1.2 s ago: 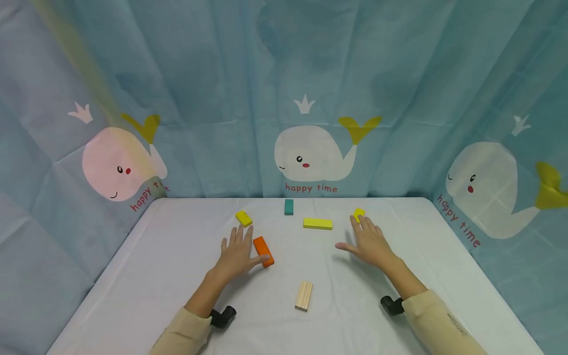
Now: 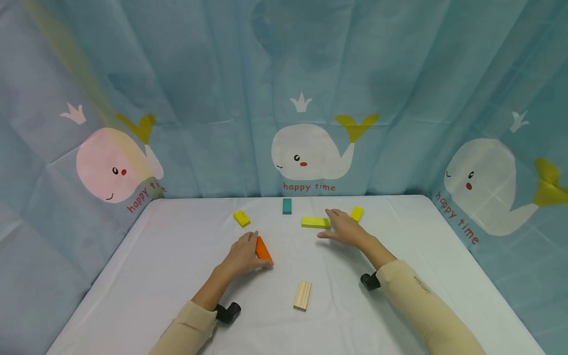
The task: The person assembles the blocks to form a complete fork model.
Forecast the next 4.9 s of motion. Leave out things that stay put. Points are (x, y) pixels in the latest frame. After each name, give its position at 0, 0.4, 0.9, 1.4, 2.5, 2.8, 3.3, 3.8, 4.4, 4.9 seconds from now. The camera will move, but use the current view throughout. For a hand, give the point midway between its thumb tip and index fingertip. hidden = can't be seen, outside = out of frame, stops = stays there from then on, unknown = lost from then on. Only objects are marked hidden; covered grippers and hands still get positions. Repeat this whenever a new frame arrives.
long orange block: (263, 251) (263, 250) (263, 252) (263, 252) (265, 249) (272, 247) (287, 246) (299, 251) (307, 251) (307, 251)
left hand: (259, 250) (258, 252) (258, 253) (258, 253) (262, 250) (269, 249) (286, 248) (298, 253) (305, 254) (306, 254)

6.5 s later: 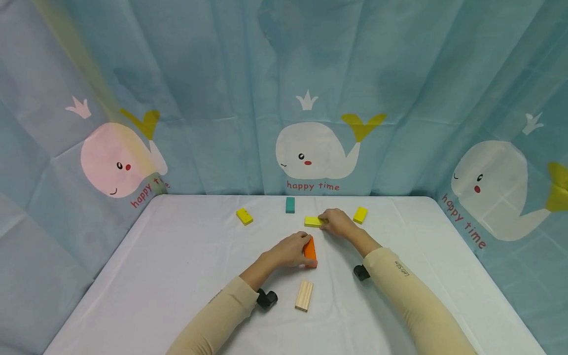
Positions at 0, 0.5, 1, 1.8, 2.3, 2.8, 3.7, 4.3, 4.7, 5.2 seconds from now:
long yellow block: (317, 222) (317, 222) (316, 224) (311, 225) (309, 228) (308, 230) stops
right hand: (315, 224) (315, 224) (314, 225) (309, 228) (305, 230) (305, 232) stops

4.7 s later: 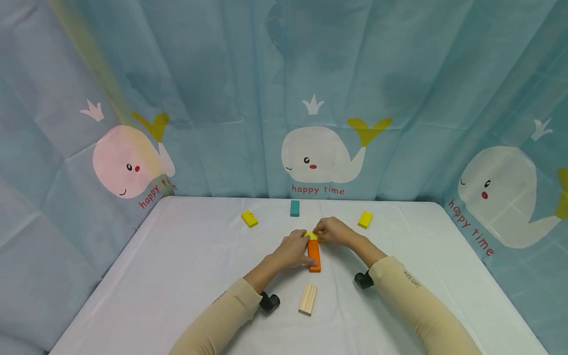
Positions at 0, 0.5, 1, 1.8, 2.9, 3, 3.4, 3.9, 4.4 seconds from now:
right hand: (310, 238) (310, 238) (311, 238) (316, 238) (320, 254) (320, 257) (315, 268) (305, 289) (302, 303)

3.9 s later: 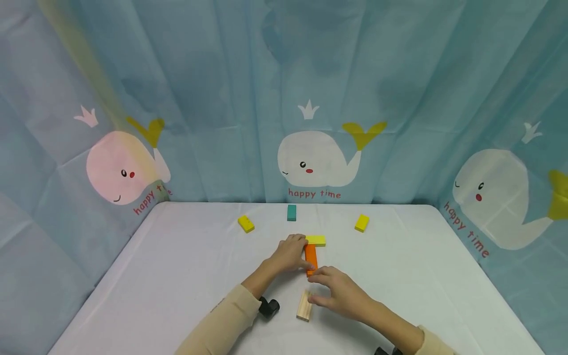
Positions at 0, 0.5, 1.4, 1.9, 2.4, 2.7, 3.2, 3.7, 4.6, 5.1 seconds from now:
plain wooden block: (305, 306) (305, 306) (305, 306) (304, 306) (305, 306) (305, 306) (308, 300) (312, 290) stops
right hand: (302, 293) (299, 308) (299, 315) (299, 315) (299, 316) (299, 315) (302, 306) (307, 298) stops

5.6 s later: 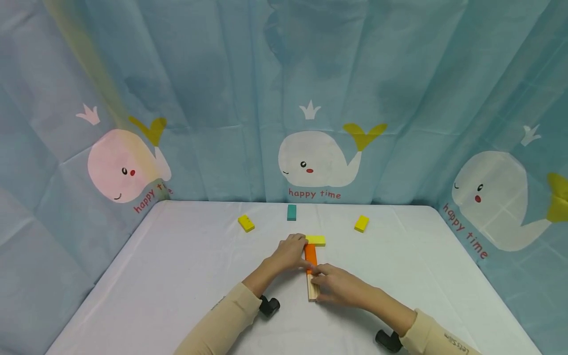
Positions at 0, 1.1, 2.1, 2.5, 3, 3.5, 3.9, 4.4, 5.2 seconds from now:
right hand: (309, 295) (312, 280) (334, 231) (345, 222) (352, 220) (355, 221) stops

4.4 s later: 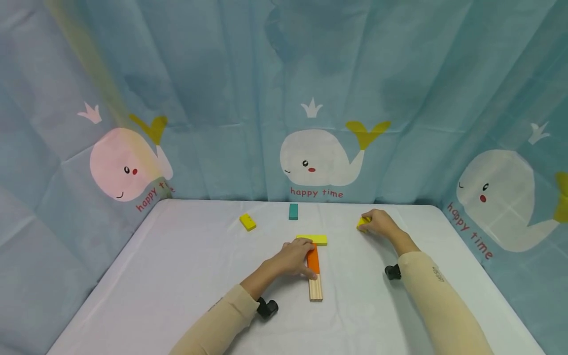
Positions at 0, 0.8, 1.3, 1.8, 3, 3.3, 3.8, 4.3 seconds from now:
short yellow block: (363, 223) (364, 223) (361, 219) (356, 214) (336, 212) (332, 214) (327, 218) (324, 222)
right hand: (357, 223) (357, 224) (354, 220) (349, 217) (328, 215) (324, 216) (319, 220) (316, 224)

